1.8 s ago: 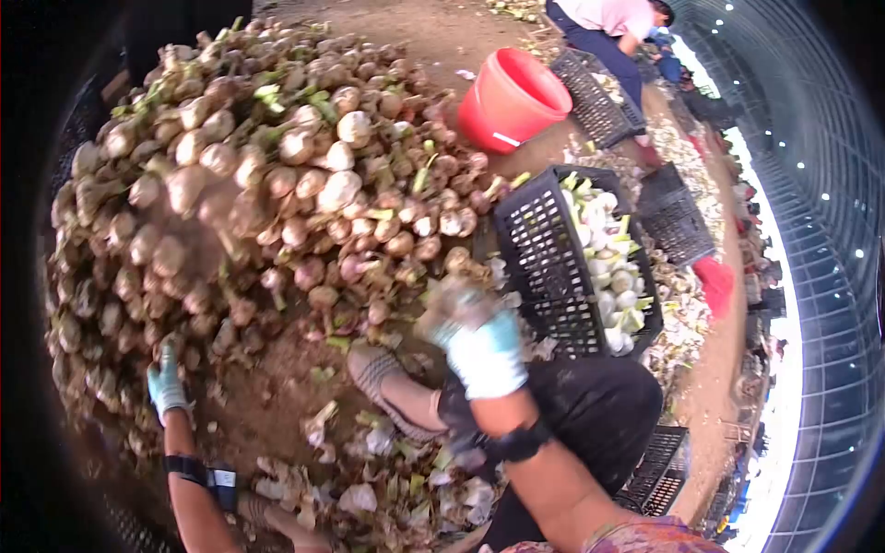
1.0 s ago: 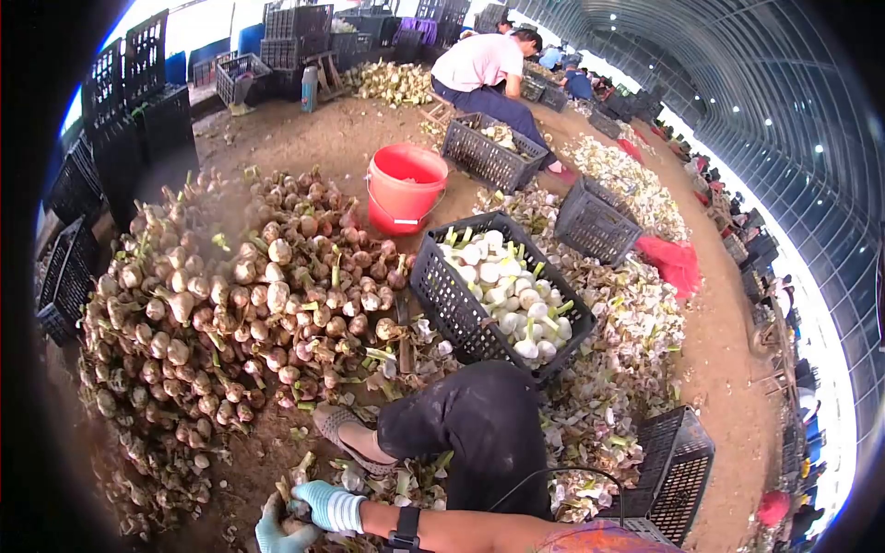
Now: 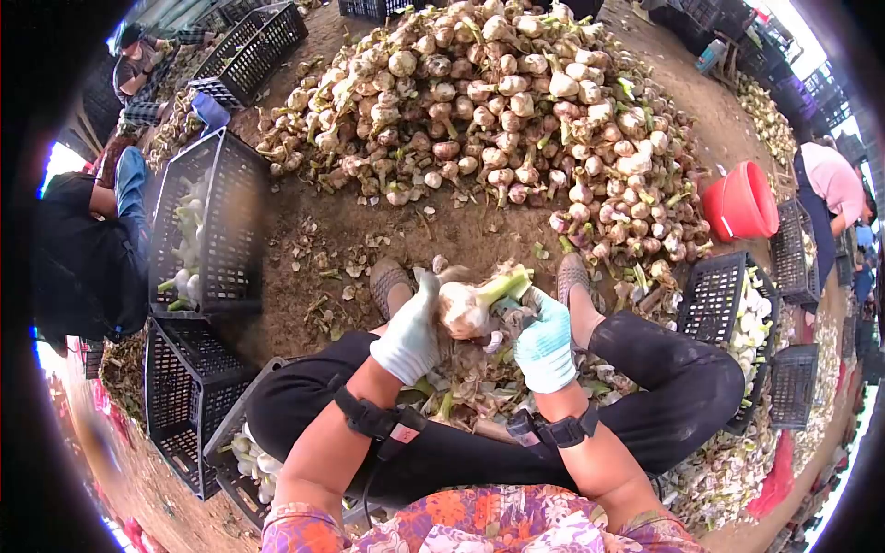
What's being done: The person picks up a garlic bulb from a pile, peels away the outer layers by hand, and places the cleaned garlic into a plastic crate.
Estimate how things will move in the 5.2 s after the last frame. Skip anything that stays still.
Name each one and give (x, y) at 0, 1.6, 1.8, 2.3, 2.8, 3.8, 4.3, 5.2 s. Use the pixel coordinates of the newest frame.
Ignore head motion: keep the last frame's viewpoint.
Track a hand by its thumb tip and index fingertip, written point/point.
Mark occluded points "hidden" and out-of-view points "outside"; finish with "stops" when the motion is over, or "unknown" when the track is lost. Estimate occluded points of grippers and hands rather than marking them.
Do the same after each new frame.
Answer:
garlic bulb with green stem: (465, 308) (459, 331) (457, 327) (427, 298) (432, 301) hidden hidden hidden
garlic bulb with green stem: hidden hidden hidden hidden hidden hidden (446, 238) (471, 306)
left hand: (456, 289)/(465, 269) (453, 316)/(468, 286) (457, 314)/(471, 283) (406, 269)/(429, 259) (426, 275)/(436, 273) (365, 218)/(374, 230) (423, 268)/(395, 217) (478, 347)/(475, 265)
right hand: (506, 307)/(496, 288) (499, 320)/(482, 299) (497, 324)/(485, 301) (497, 314)/(490, 282) (471, 303)/(457, 284) (487, 168)/(487, 156) (458, 241)/(451, 239) (487, 326)/(485, 299)

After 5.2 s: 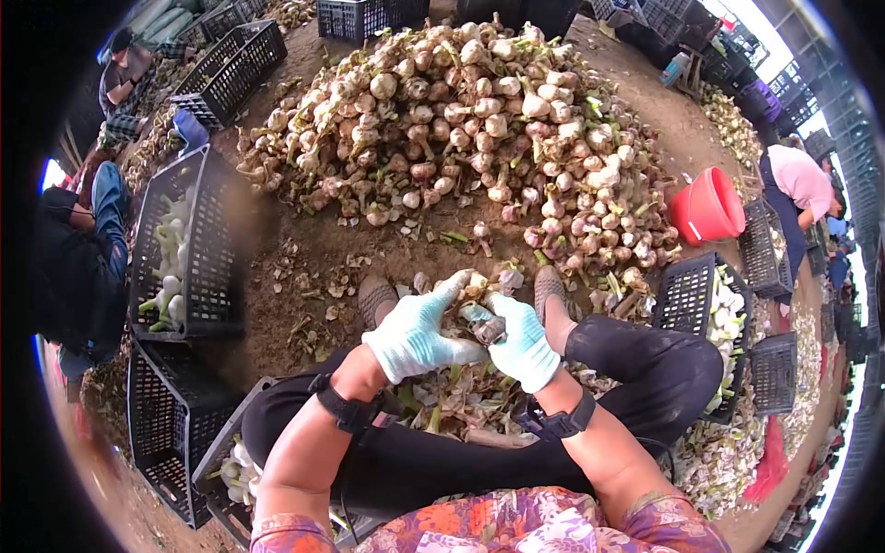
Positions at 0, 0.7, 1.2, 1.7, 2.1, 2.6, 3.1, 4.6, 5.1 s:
garlic bulb with green stem: (463, 312) (452, 327) (444, 288) (446, 295) (441, 291) (445, 291) (449, 311) (417, 297) (379, 280)
left hand: (473, 350)/(466, 274) (448, 308)/(468, 287) (466, 318)/(449, 260) (466, 324)/(457, 267) (416, 254)/(448, 265) (451, 309)/(455, 263) (459, 322)/(455, 262) (393, 248)/(413, 256) (348, 230)/(380, 244)
right hand: (479, 331)/(475, 306) (494, 305)/(482, 296) (493, 293)/(487, 286) (487, 302)/(487, 280) (485, 303)/(481, 288) (501, 316)/(496, 290) (479, 327)/(475, 310) (471, 319)/(460, 281) (472, 349)/(457, 328)

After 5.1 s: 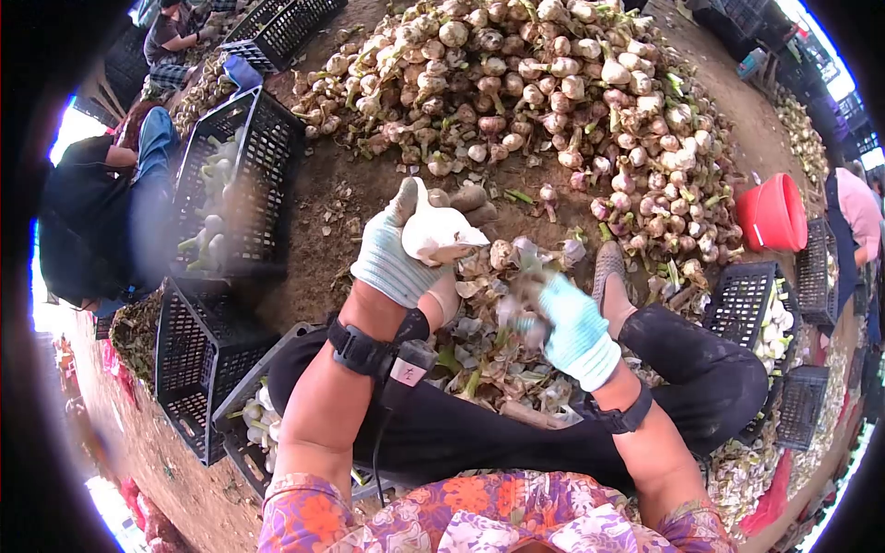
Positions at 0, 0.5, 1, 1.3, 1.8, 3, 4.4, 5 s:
garlic bulb with green stem: (438, 234) (424, 219) (251, 130) hidden hidden hidden hidden hidden
garlic bulb with green stem: (503, 254) (503, 254) (503, 254) (495, 248) (506, 261) (499, 231) (499, 272) (498, 268)
left hand: (408, 175)/(443, 194) (385, 189)/(417, 191) (290, 150)/(333, 131) (448, 206)/(450, 210) (519, 287)/(521, 232) (478, 203)/(498, 200) (513, 245)/(523, 235) (532, 266)/(516, 229)
right hand: (528, 321)/(516, 296) (466, 321)/(461, 301) (541, 248)/(539, 237) (502, 254)/(508, 243) (525, 262)/(530, 244) (555, 276)/(553, 251) (546, 286)/(539, 258) (532, 287)/(532, 269)

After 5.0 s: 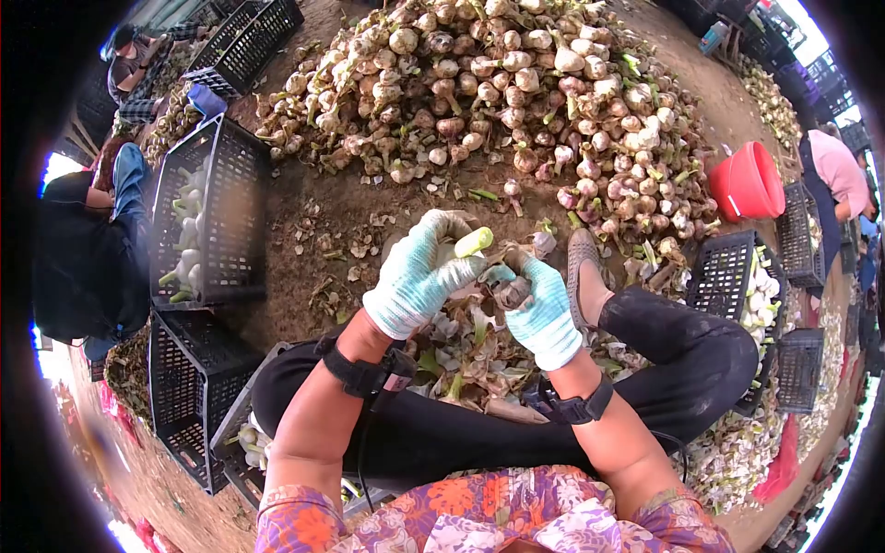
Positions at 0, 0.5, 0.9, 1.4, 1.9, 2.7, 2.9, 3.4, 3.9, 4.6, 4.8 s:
garlic bulb with green stem: (455, 268) (461, 274) (385, 228) (184, 171) hidden hidden hidden hidden hidden hidden hidden
garlic bulb with green stem: hidden hidden hidden hidden (525, 159) (470, 259) (468, 267) (480, 266) (473, 248) (488, 292) (483, 280)
left hand: (483, 262)/(468, 227) (479, 262)/(475, 234) (367, 206)/(394, 203) (183, 210)/(209, 173) (405, 203)/(415, 204) (480, 285)/(477, 226) (479, 298)/(480, 240) (469, 257)/(489, 225) (441, 212)/(476, 217) (494, 299)/(496, 228) (471, 252)/(476, 238)
right hand: (492, 283)/(492, 265) (501, 294)/(491, 281) (480, 306)/(470, 298) (504, 255)/(490, 233) (528, 158)/(525, 157) (506, 260)/(500, 249) (509, 269)/(506, 248) (534, 253)/(518, 244) (523, 271)/(508, 248) (525, 297)/(511, 274) (520, 286)/(512, 281)

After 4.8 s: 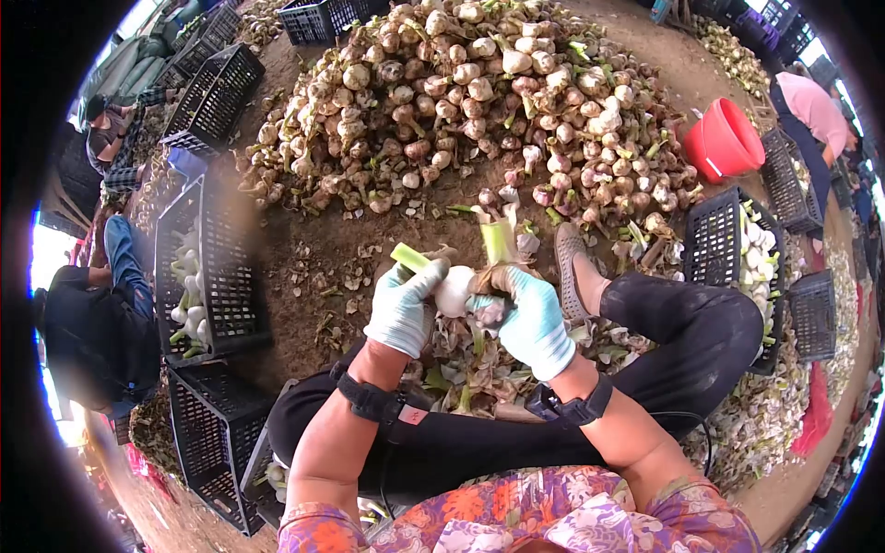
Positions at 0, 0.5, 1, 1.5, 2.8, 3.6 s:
garlic bulb with green stem: (455, 290) (441, 290) (442, 292) (433, 293) (430, 314) (547, 242)
left hand: (437, 266)/(442, 253) (419, 250)/(438, 255) (428, 255)/(440, 261) (406, 249)/(443, 248) (407, 268)/(432, 288) (412, 253)/(436, 244)
right hand: (492, 289)/(482, 287) (472, 282)/(470, 275) (485, 297)/(487, 294) (482, 295)/(472, 281) (472, 317)/(470, 308) (560, 238)/(551, 232)

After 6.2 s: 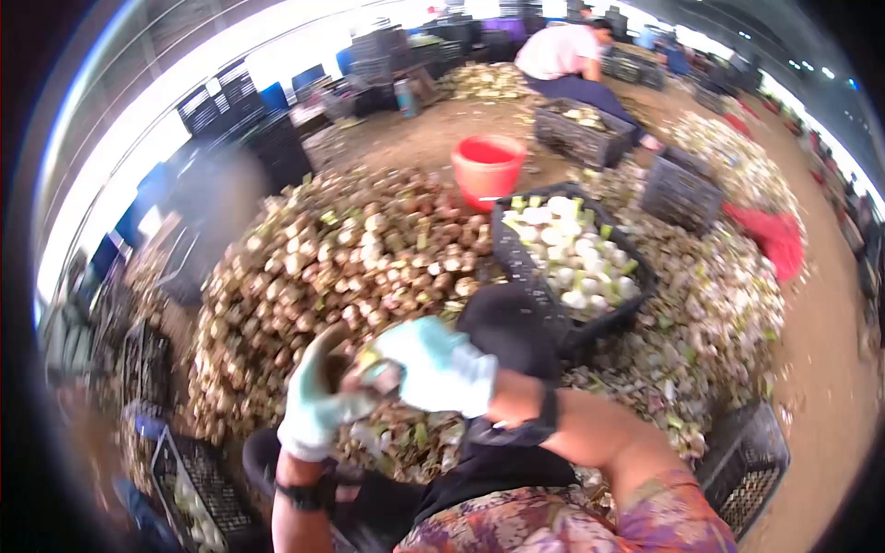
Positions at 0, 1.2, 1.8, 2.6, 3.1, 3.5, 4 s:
pinkish garlic bulb: (371, 376) (343, 385) (338, 412) (314, 410) (329, 422) (313, 441) (311, 443)
left hand: (373, 396)/(340, 330) (361, 396)/(331, 362) (314, 407)/(325, 375) (285, 414)/(309, 395) (307, 422)/(318, 400) (289, 438)/(297, 422) (288, 435)/(303, 417)
right hand: (389, 374)/(382, 375) (361, 368)/(353, 356) (346, 386)/(338, 380) (346, 401)/(333, 391) (353, 432)/(339, 424) (381, 403)/(368, 390) (344, 427)/(336, 421)

